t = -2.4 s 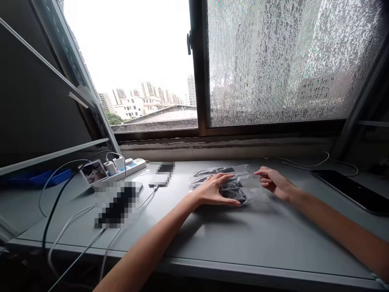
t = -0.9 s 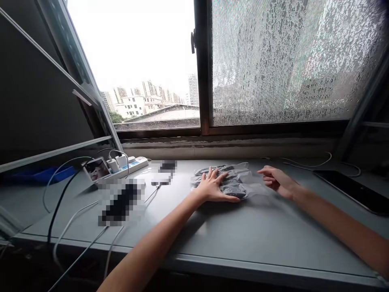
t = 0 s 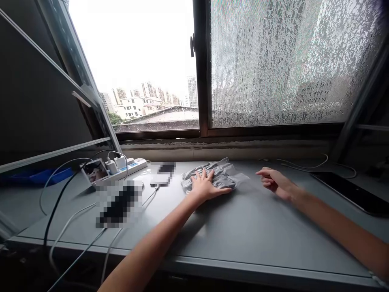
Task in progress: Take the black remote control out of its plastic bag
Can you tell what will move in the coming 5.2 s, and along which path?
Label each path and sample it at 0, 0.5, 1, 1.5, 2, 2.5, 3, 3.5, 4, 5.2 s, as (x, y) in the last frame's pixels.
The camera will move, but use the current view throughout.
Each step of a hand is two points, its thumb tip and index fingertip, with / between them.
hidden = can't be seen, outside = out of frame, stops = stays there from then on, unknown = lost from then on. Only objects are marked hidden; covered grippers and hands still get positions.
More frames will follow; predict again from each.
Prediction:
black remote control: hidden hidden hidden (218, 186) (218, 186) (217, 185) (224, 189) (225, 188) (224, 192) (240, 173)
clear plastic bag: hidden hidden hidden (234, 184) (233, 181) (232, 182) (233, 186) (233, 185) (232, 190) (230, 174)
pile of bagged remote controls: (208, 178) (198, 174) (196, 174) (192, 174) stops
left hand: (232, 191)/(214, 170) (222, 182)/(206, 169) (217, 182)/(210, 175) (230, 192)/(226, 181) (229, 191)/(225, 178) (230, 192)/(228, 178) (239, 198)/(239, 182) (239, 195)/(237, 181) (239, 201)/(240, 187) (217, 183)/(216, 175)
right hand: (255, 175)/(271, 175) (255, 175)/(271, 175) (254, 174)/(271, 176) (249, 176)/(247, 174) (248, 181)/(246, 179) (246, 180)/(245, 180) (247, 181)/(246, 187) (245, 178)/(240, 180) (243, 184)/(244, 189) (258, 165)/(256, 166)

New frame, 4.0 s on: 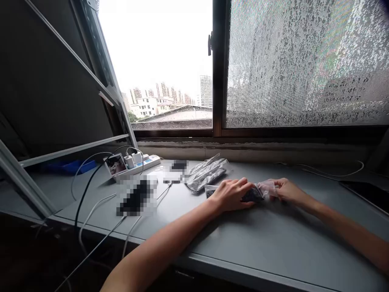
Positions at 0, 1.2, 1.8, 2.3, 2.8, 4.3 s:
black remote control: (237, 193) (255, 175) (283, 170) (278, 170) (274, 170) (262, 176)
clear plastic bag: (246, 191) (244, 176) (234, 171) (240, 178) (242, 181) (249, 196)
left hand: (254, 204)/(255, 189) (230, 183)/(229, 175) (219, 174)/(219, 175) (228, 176)/(224, 175) (234, 177)/(227, 189) (223, 182)/(215, 173)
right hand: (259, 187)/(259, 192) (276, 168)/(273, 168) (301, 171)/(301, 167) unknown

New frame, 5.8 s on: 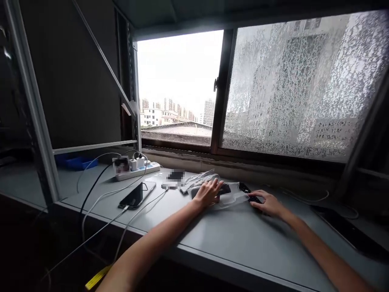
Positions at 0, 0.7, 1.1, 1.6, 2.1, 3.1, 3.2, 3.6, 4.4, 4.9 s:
black remote control: (250, 193) (258, 190) (249, 187) stops
black remote control: (213, 190) (217, 190) (220, 194) (223, 196) (227, 197) (230, 195) (231, 196) (231, 197) (243, 188) (273, 186)
clear plastic bag: (221, 190) (224, 190) (229, 194) (232, 195) (234, 197) (238, 197) (238, 197) (239, 198) (238, 188) (230, 183)
left hand: (218, 196)/(222, 184) (220, 198)/(221, 186) (225, 202)/(227, 189) (228, 203)/(231, 190) (232, 205)/(235, 193) (236, 204)/(232, 192) (236, 204)/(231, 193) (237, 205)/(231, 194) (234, 197)/(227, 189) (222, 181)/(220, 184)
right hand: (252, 202)/(248, 197) (263, 198)/(260, 194) (248, 196)/(247, 197) (247, 192)/(243, 194) (248, 193)/(246, 199) (248, 201)/(251, 202) (248, 201)/(252, 203) (249, 202)/(255, 206) (257, 185)/(256, 185) (298, 183)/(296, 183)

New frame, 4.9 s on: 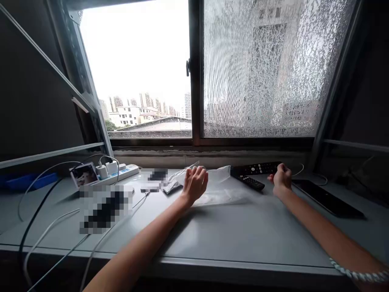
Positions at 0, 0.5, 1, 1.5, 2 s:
black remote control: (257, 170) (242, 173) (242, 178) (240, 181) (246, 176)
clear plastic bag: (215, 175) (213, 189) (219, 193) stops
left hand: (207, 174)/(205, 178) (215, 192)/(221, 189) (220, 199)/(220, 196) (220, 200)/(220, 197) (221, 195)/(220, 195)
right hand: (278, 163)/(277, 163) (247, 175)/(251, 166) (241, 183)/(245, 181) (240, 187)/(238, 178) (250, 182)/(248, 181)

